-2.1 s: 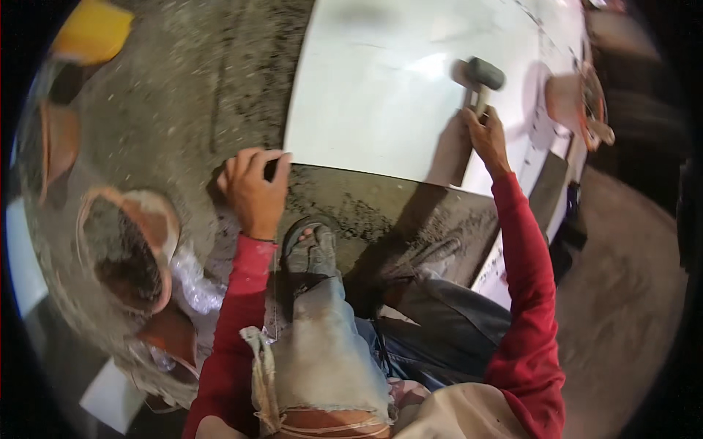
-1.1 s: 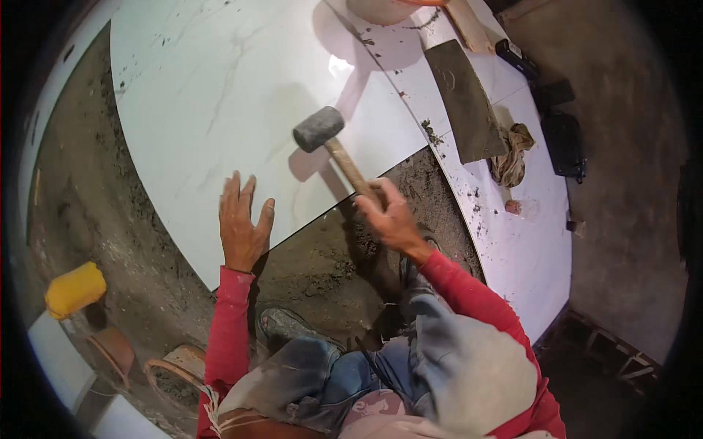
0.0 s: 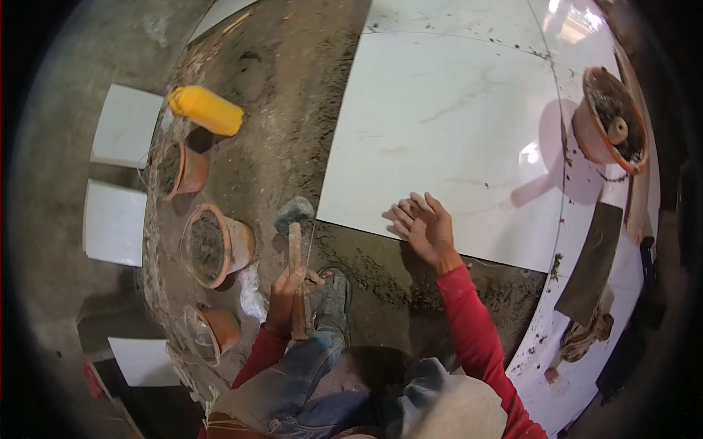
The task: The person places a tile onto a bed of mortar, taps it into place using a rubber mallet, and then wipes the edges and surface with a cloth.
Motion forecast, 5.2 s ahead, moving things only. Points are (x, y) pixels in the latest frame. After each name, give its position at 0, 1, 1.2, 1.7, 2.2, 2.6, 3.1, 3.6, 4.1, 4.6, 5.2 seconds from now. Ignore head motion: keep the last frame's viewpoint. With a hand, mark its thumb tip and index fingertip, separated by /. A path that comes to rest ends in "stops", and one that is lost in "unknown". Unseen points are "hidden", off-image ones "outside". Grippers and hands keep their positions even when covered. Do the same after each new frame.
rubber mallet with wooden handle: (294, 244) (316, 236) (416, 215) (524, 275) (528, 374) (541, 378) (567, 382) (495, 373) (502, 355) (498, 341) (491, 369)
left hand: (296, 269)/(310, 275) (328, 279)/(334, 277) (356, 288)/(363, 261) (352, 273)/(364, 259) (520, 281)/(544, 259) (524, 282)/(545, 263) (528, 272)/(547, 266) (526, 244)/(544, 260) (520, 234)/(541, 254) stops
right hand: (431, 193)/(412, 196) (406, 205)/(395, 203) (389, 245)/(386, 239) (508, 292)/(510, 287) (508, 376)/(503, 382) (523, 377)/(521, 375) (563, 426)/(588, 399) (495, 399)/(498, 392) (499, 374)/(505, 373) (491, 360)/(499, 362) (483, 393)/(491, 394)

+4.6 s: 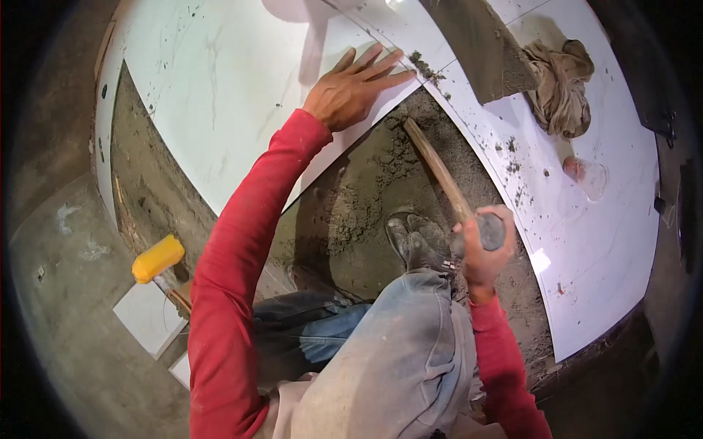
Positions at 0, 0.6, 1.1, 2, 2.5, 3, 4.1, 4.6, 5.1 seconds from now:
rubber mallet with wooden handle: (456, 198) (475, 234) (475, 242) (502, 155) (379, 115) (385, 118) (474, 178) (479, 177) (479, 176)
left hand: (367, 87)/(408, 73) (366, 85)/(409, 71) (364, 89)/(411, 74) (389, 102)/(398, 72) (342, 72)/(352, 44) (344, 68)/(352, 38) (377, 34)/(367, 33) (381, 32)/(374, 43) (387, 31)/(383, 40)
right hand: (468, 223)/(483, 216) (489, 269)/(502, 261) (481, 273)/(499, 264) (487, 182)/(490, 175) (389, 148)/(391, 114) (389, 148)/(395, 116) (471, 206)/(478, 196) (476, 208)/(482, 195) (478, 202)/(480, 190)

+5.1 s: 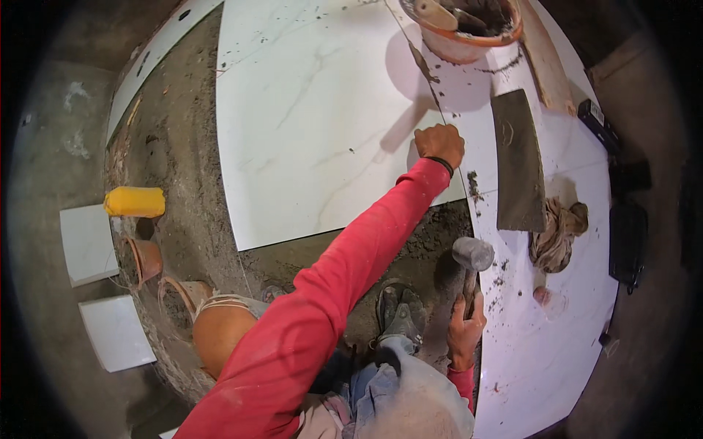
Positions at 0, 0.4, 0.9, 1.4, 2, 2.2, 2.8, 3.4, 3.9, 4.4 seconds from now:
rubber mallet with wooden handle: (470, 278) (466, 261) (214, 171) (197, 224) (209, 220) (198, 223) (210, 201) (179, 163) (169, 138) (183, 127)
left hand: (454, 140)/(446, 144) (346, 186)/(331, 178) (196, 237)/(190, 236) (202, 249)/(187, 254) (197, 252)/(185, 258) (197, 251)/(184, 257) (196, 248)/(184, 255) (186, 206)/(176, 205) (192, 197)/(183, 196) (192, 196)/(184, 195)
right hand: (462, 296)/(466, 288) (467, 288)/(475, 273) (219, 195)/(232, 191) (198, 235)/(207, 225) (211, 231)/(216, 222) (196, 234)/(202, 226) (212, 216)/(212, 208) (182, 171)/(183, 164) (173, 139)/(175, 132) (185, 126)/(190, 123)

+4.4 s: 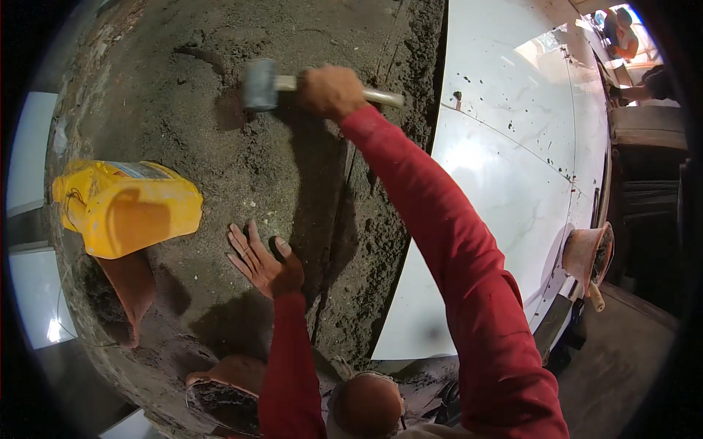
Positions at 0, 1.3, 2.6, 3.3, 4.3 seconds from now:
rubber mallet with wooden handle: (290, 85) (449, 245) (370, 438) (370, 393) (360, 419)
left hand: (274, 237)/(249, 221) (269, 222)/(242, 210) (337, 417)/(324, 410) (294, 400)/(291, 391) (308, 392)/(306, 383)
right hand: (299, 88)/(306, 86) (382, 182)/(382, 171) outside/(372, 434) (364, 405)/(359, 398) (362, 415)/(351, 413)

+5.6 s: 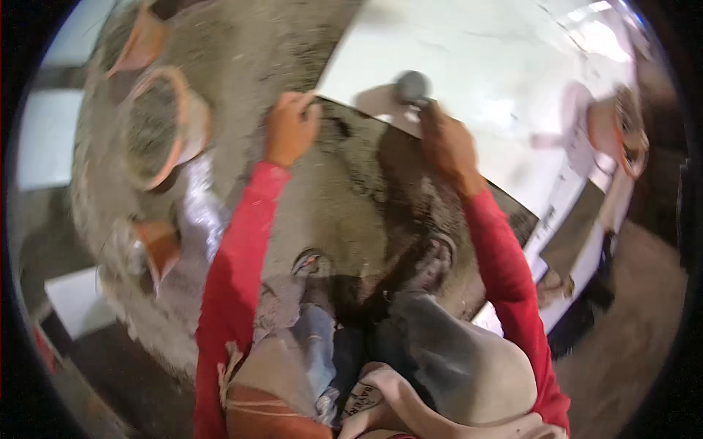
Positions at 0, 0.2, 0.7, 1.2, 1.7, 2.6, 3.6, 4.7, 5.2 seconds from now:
rubber mallet with wooden handle: (421, 106) (403, 106) (501, 155) (515, 180) (534, 202) (532, 172) (514, 83) (515, 34) (509, 31)
left hand: (312, 107)/(310, 93) (303, 108)/(303, 94) (369, 121)/(378, 89) (441, 146)/(465, 120) (482, 165)/(504, 151) unknown
right hand: (422, 118)/(427, 109) (407, 120)/(415, 114) (498, 160)/(502, 159) (512, 189)/(517, 189) (530, 207)/(534, 206) (529, 175)/(532, 176) (510, 88)/(515, 83) (519, 29)/(512, 30) (517, 28)/(511, 28)

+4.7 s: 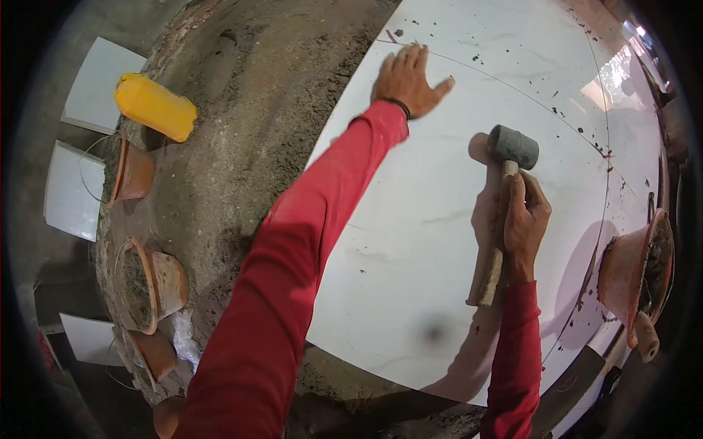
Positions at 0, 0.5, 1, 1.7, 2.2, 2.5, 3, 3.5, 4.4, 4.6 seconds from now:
rubber mallet with wooden handle: (510, 176) (501, 174) (491, 175) stops
left hand: (445, 78)/(415, 43) (398, 68)/(367, 44) (392, 67)/(373, 40) unknown
right hand: (512, 175)/(505, 172) (509, 175)/(503, 170) (504, 169)/(498, 168) (586, 167)/(604, 171) (586, 153)/(604, 160) (588, 157)/(606, 162) (587, 179)/(604, 186) (588, 177)/(604, 181) (591, 158)/(606, 157) (591, 158)/(606, 156)

